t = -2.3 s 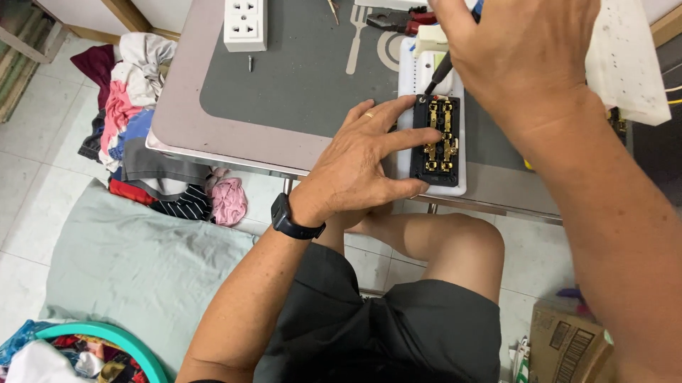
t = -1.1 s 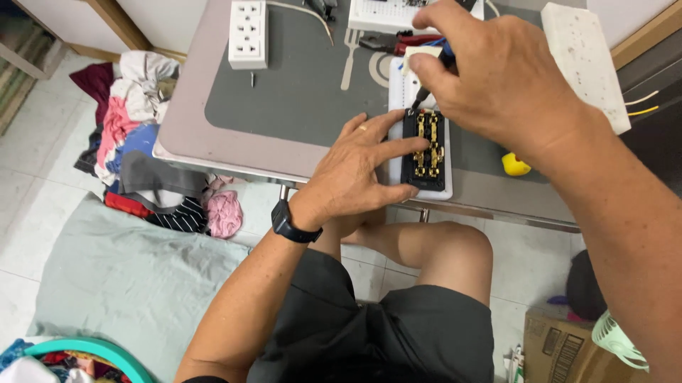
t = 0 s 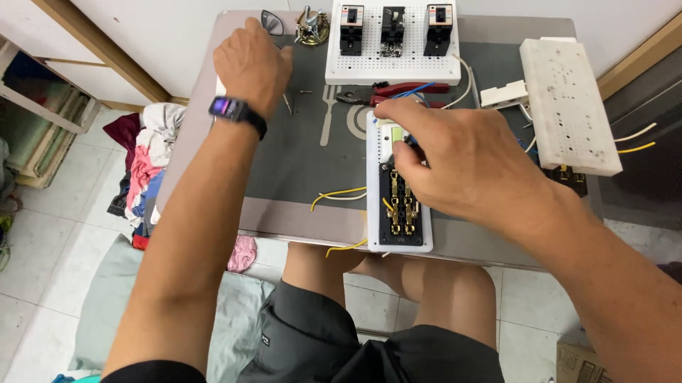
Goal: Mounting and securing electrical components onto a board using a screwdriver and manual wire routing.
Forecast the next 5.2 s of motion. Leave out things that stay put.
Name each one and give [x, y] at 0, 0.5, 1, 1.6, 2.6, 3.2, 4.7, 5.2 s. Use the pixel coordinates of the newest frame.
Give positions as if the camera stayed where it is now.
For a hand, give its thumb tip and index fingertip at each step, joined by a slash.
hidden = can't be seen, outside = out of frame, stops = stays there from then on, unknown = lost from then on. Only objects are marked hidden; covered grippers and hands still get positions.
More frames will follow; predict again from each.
blue and black screwdriver: [411, 145] [387, 136] [388, 146] [397, 144] [471, 184] [470, 187] [442, 224] [440, 219]
black switch base with brass contacts and wires: [401, 206] [401, 206] [401, 206] [401, 206] [401, 206] [401, 206] [399, 200] [334, 162]
small metal screw: [382, 168] [382, 168] [382, 168] [384, 161] hidden [233, 146] stops
left hand: [285, 48]/[261, 47] [382, 210]/[365, 170] [381, 212]/[368, 182] [376, 169]/[382, 163] [315, 141]/[305, 157] [220, 140]/[218, 152] [409, 209]/[381, 142] [281, 114]/[237, 122]
right hand: [406, 142]/[386, 111] [376, 112]/[377, 100] [406, 127]/[415, 119] [407, 144]/[380, 95] [494, 196]/[499, 180] [495, 202]/[502, 179] [452, 231]/[447, 227] [456, 231]/[452, 221]

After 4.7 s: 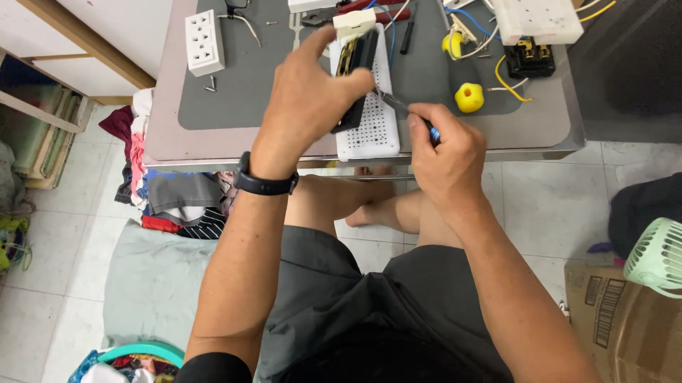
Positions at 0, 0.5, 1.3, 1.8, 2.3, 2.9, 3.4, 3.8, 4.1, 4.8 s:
blue and black screwdriver: [407, 112] [407, 112] [423, 112] [447, 53] outside outside outside outside outside outside
black switch base with brass contacts and wires: [354, 77] [297, 66] [236, 54] [214, 53] stops
left hand: [362, 78]/[334, 32] outside/[183, 3] [246, 59]/[221, 55] [234, 26]/[218, 26] [359, 72]/[341, 30] [369, 76]/[350, 35] [367, 76]/[353, 37] [370, 79]/[350, 36] [369, 76]/[354, 33] [367, 74]/[354, 35]
right hand: [418, 117]/[412, 113] [424, 120]/[419, 112] [424, 121]/[431, 113] [463, 25]/[469, 34] outside outside outside outside outside outside

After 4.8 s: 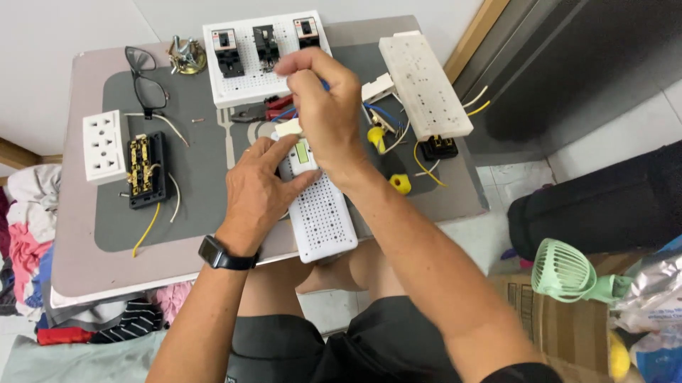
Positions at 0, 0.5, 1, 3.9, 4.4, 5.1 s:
blue and black screwdriver: [320, 94] [310, 95] [301, 96] [305, 113] [308, 116] [289, 123]
left hand: [314, 173]/[296, 138] [321, 164]/[304, 146] [312, 145]/[310, 143] [318, 172]/[292, 138] [318, 173]/[292, 141] [316, 173]/[288, 145]
right hand: [297, 81]/[277, 79] [270, 93]/[244, 104] [296, 84]/[298, 74] [311, 98]/[315, 91] [303, 91]/[299, 92] unknown

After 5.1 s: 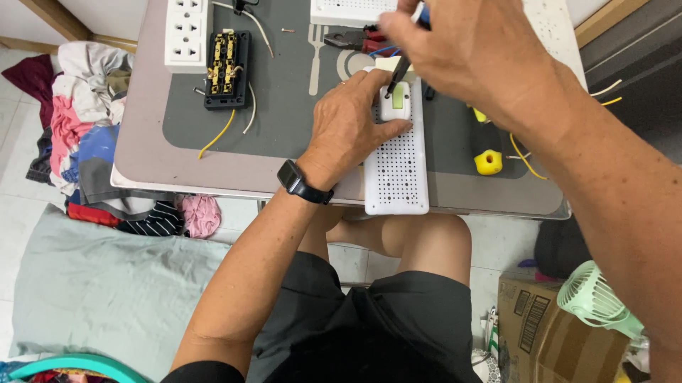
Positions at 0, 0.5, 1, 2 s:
blue and black screwdriver: [416, 58] [397, 60] [394, 63] [389, 69]
left hand: [407, 126]/[388, 86] [405, 126]/[385, 95] stops

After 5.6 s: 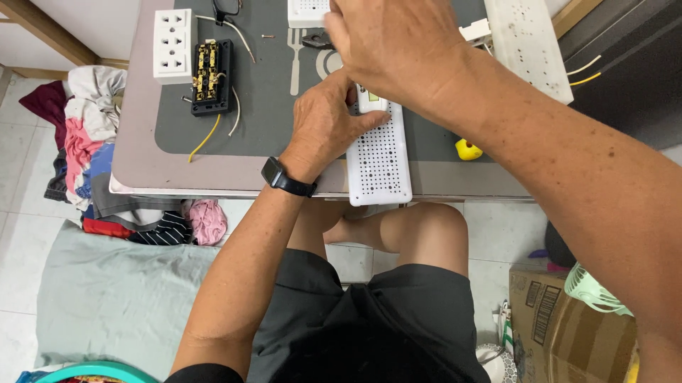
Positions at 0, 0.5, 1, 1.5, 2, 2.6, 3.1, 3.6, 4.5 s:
blue and black screwdriver: hidden hidden hidden hidden hidden [403, 45] [417, 56] [401, 51] [405, 59]
left hand: [384, 118]/[351, 103] [383, 116]/[356, 101] [385, 116]/[355, 103] [383, 118]/[354, 100] [389, 117]/[361, 77] [392, 113]/[369, 75] [394, 113]/[370, 75] [393, 112]/[371, 77] [392, 102]/[386, 70]

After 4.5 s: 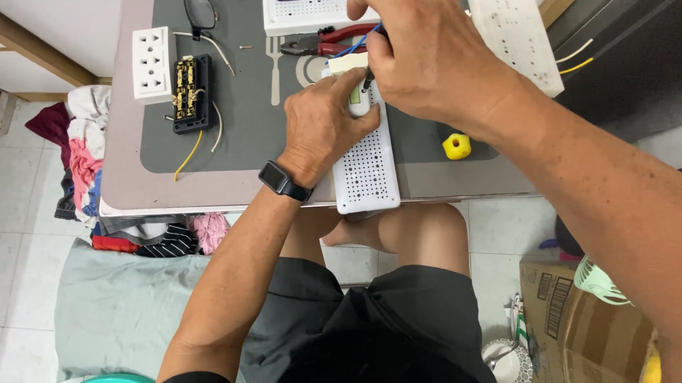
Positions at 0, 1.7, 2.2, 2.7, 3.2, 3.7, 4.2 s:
blue and black screwdriver: [372, 64] hidden [365, 82] [367, 81] [377, 27] [463, 27] [424, 99]
narrow white perforated board with switch and fuse holder: [361, 138] [361, 140] [360, 143] [362, 137] [362, 136] [358, 128] [347, 140]
left hand: [371, 106]/[362, 74] [368, 92]/[336, 108] [366, 95]/[334, 110] [380, 112]/[341, 90] [356, 116]/[354, 87] [352, 113]/[365, 65] [398, 57]/[401, 64]

